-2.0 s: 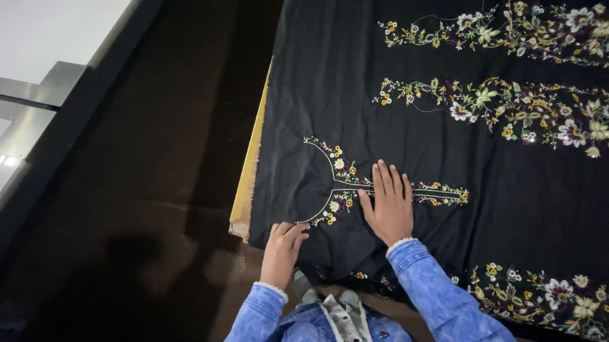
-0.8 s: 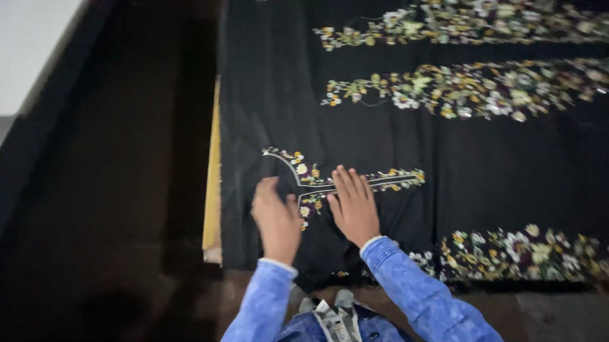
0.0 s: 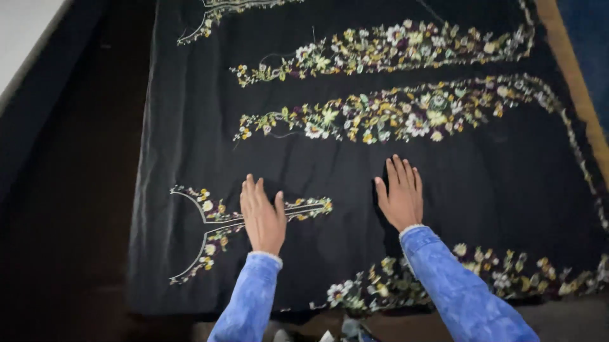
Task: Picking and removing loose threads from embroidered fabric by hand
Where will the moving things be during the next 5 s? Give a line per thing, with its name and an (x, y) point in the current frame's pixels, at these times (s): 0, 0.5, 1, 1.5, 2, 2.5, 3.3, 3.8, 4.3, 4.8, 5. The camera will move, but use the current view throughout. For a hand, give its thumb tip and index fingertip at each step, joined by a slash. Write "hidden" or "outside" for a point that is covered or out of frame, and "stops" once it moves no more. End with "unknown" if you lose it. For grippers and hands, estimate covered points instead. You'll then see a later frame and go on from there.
left hand: (280, 194)/(260, 180) (299, 181)/(272, 163) (301, 181)/(273, 162) (304, 137)/(302, 134) (314, 139)/(311, 142) (251, 134)/(254, 133) (240, 142)/(239, 143) (240, 131)/(241, 130) (218, 165)/(220, 155) (308, 113)/(312, 107) (309, 114)/(310, 113)
right hand: (378, 180)/(389, 161) (382, 174)/(398, 150) (382, 177)/(397, 152) (317, 125)/(315, 110) (317, 131)/(315, 113) (315, 128)/(314, 109) (317, 129)/(316, 111) (254, 133)/(248, 115) (247, 128)/(240, 110) (324, 122)/(319, 103) (324, 120)/(319, 101)

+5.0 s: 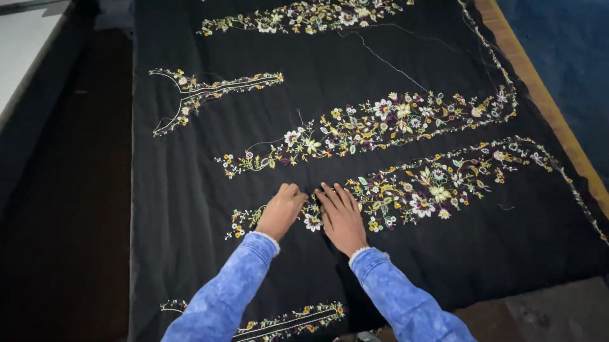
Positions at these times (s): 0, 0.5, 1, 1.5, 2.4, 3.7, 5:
left hand: (305, 201)/(306, 199) (283, 189)/(277, 195) (313, 215)/(313, 212) (320, 217)/(317, 220) (313, 220)/(313, 222) (282, 239)/(279, 251) (75, 316)/(59, 303)
right hand: (324, 211)/(315, 190) (325, 208)/(317, 190) (330, 211)/(320, 192) (332, 213)/(321, 192) (332, 210)/(322, 191) (333, 211)/(315, 195) (231, 268)/(216, 256)

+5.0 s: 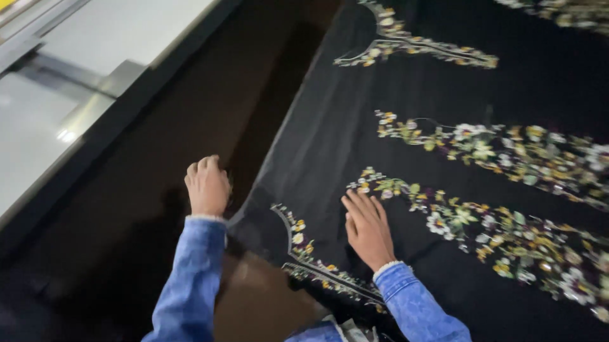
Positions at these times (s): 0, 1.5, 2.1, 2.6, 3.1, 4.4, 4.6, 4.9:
left hand: (222, 174)/(217, 159) (408, 169)/(402, 175) (464, 234)/(458, 225) (461, 228)/(452, 231) (465, 235)/(451, 237) (459, 223)/(458, 226) (458, 226)/(460, 218) (462, 240)/(459, 231)
right hand: (348, 214)/(342, 197) (496, 225)/(499, 201) (491, 225)/(495, 201) (476, 227)/(470, 201) (484, 224)/(480, 198) stops

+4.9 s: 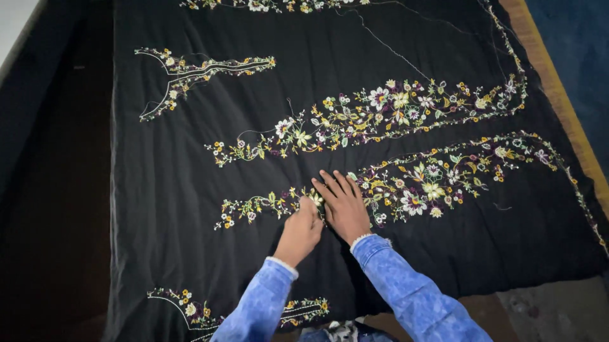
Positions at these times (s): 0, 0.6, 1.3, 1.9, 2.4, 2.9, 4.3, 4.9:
left hand: (318, 220)/(313, 215) (301, 214)/(293, 229) (308, 208)/(294, 213) (318, 208)/(313, 209) (304, 214)/(305, 215) (325, 199)/(325, 200) (340, 203)/(342, 200) (337, 214)/(337, 210)
right hand: (327, 201)/(312, 180) (328, 199)/(313, 180) (330, 200)/(315, 181) (329, 200)/(315, 182) (330, 194)/(318, 176) (360, 193)/(347, 173) stops

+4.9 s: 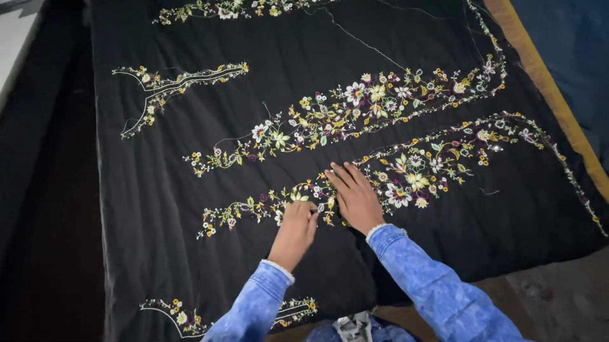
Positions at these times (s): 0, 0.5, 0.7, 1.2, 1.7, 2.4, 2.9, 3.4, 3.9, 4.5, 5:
left hand: (317, 214)/(316, 209) (325, 200)/(323, 199) (329, 204)/(318, 203) (278, 174)/(277, 180) (347, 204)/(343, 203) (371, 193)/(370, 189) (378, 196)/(374, 188) (358, 191)/(357, 196) (330, 193)/(316, 206) (266, 174)/(260, 191) (404, 213)/(388, 205)
right hand: (340, 189)/(324, 170) (355, 191)/(343, 171) (354, 194)/(341, 174) (355, 194)/(344, 174) (378, 201)/(368, 180) (401, 193)/(390, 168) (406, 191)/(393, 171) (409, 193)/(391, 177) (410, 195)/(388, 176) (416, 194)/(394, 175) (413, 197)/(393, 180)

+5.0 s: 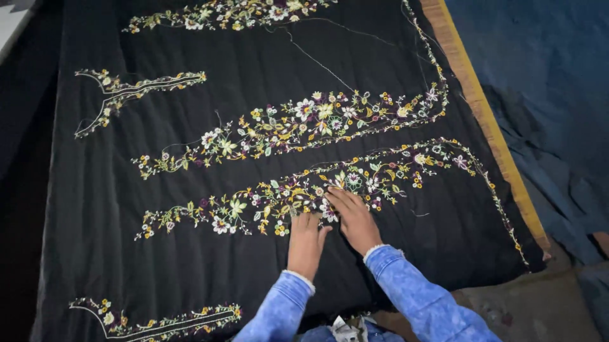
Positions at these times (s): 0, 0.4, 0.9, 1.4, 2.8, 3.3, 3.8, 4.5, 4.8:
left hand: (334, 228)/(322, 219) (327, 222)/(326, 226) (290, 209)/(291, 210) (318, 201)/(313, 200) (301, 184)/(298, 184) (278, 178)/(275, 180) (299, 178)/(299, 175) (295, 177)/(288, 183) (286, 168)/(290, 175)
right hand: (344, 213)/(324, 195) (343, 212)/(324, 196) (344, 211)/(323, 193) (350, 199)/(342, 181) (352, 194)/(345, 176) (353, 195)/(345, 175) (353, 195)/(347, 176) (358, 196)/(349, 176) (362, 193)/(352, 175)

